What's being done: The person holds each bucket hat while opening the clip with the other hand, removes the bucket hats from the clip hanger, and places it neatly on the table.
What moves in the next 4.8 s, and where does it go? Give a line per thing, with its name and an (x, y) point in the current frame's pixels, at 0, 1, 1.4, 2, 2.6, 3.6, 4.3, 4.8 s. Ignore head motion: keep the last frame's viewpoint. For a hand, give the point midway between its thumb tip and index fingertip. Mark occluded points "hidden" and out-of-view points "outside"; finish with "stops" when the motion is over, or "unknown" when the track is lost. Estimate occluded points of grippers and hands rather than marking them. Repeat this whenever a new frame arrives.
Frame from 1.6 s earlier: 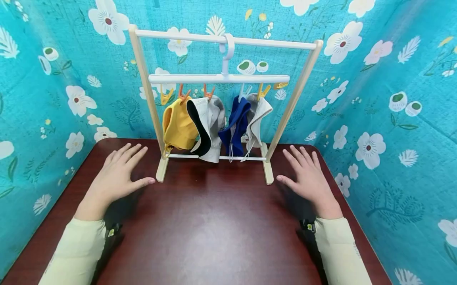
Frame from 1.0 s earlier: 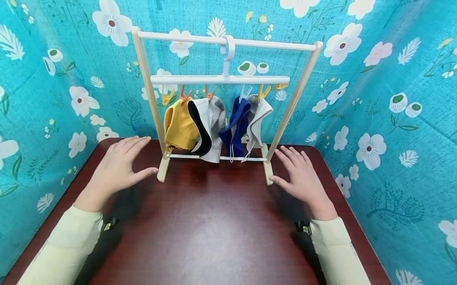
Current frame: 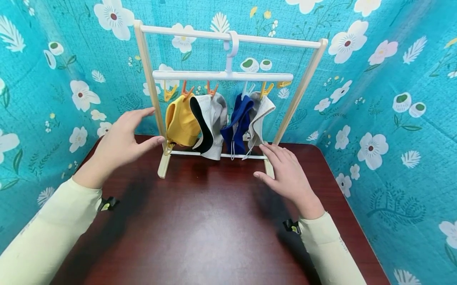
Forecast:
left hand: (162, 124) (176, 100) (180, 95) (182, 88) (187, 89) (191, 88) stops
right hand: (261, 161) (234, 160) (217, 162) (200, 161) (187, 159) (185, 153) (182, 142) (181, 134)

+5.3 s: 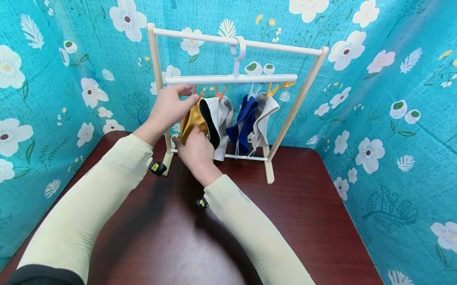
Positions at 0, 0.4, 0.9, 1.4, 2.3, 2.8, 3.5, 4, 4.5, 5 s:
right hand: (188, 134) (191, 132) (196, 136) (196, 138) (197, 138) (196, 142) (197, 142) (196, 142) (201, 140) (208, 139)

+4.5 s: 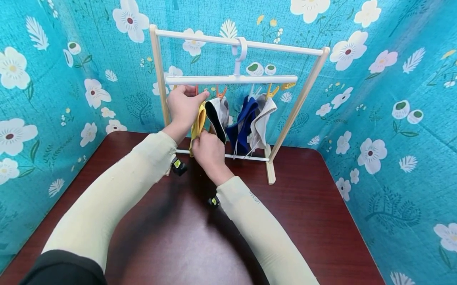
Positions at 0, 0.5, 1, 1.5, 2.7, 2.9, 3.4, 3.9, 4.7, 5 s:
yellow bucket hat: (200, 122) (201, 125) (202, 125) (203, 126) (204, 127) (204, 128) (204, 129) stops
right hand: (202, 140) (208, 139) (211, 140) (212, 141) (216, 143) (217, 143) (218, 145) (219, 146) (222, 147) (223, 148)

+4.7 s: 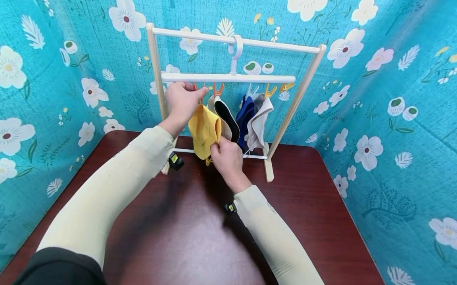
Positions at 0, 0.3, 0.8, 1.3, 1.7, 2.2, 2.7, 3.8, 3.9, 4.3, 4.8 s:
yellow bucket hat: (204, 131) (205, 130) (205, 131) (204, 132) (204, 132) (204, 132) (204, 132) (202, 134) (202, 134) (198, 135) (197, 138)
orange hanger clip: (200, 91) (200, 91) (199, 90) (196, 90) (190, 88) stops
left hand: (207, 89) (207, 90) (205, 88) (199, 90) (195, 97) (190, 105) (188, 117) (185, 146) (185, 147) (188, 158) (196, 173)
right hand: (220, 146) (220, 147) (221, 147) (221, 148) (221, 148) (222, 149) (222, 149) (220, 151) (220, 151) (217, 153) (215, 154)

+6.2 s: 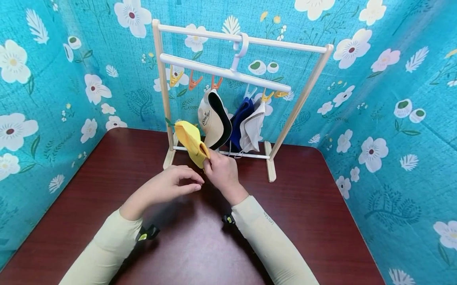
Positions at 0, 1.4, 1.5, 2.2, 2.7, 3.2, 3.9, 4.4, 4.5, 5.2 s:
yellow bucket hat: (191, 142) (180, 146) (179, 147) (175, 154) (172, 160) (167, 168) (165, 172) (165, 174) (165, 175) (164, 180)
left hand: (205, 187) (166, 167) (164, 164) (157, 155) (159, 156) (159, 157) stops
right hand: (210, 154) (200, 159) (200, 160) (194, 165) (190, 169) (185, 174) (182, 179) (183, 182) (183, 183) (186, 191)

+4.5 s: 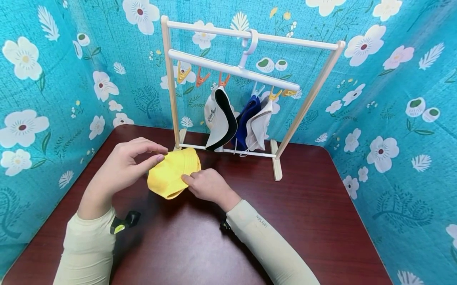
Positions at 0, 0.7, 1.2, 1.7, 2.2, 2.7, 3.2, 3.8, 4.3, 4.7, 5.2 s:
yellow bucket hat: (173, 173) (172, 178) (172, 181) (171, 183) (172, 186) stops
left hand: (167, 157) (167, 158) (168, 159) (169, 160) (170, 160) (170, 161) (172, 162) (172, 162) (175, 163) (178, 165) (189, 167)
right hand: (190, 181) (193, 189) (195, 191) (195, 192) (196, 194) (196, 197) (196, 199) (196, 196) (200, 193) (205, 188) (210, 183)

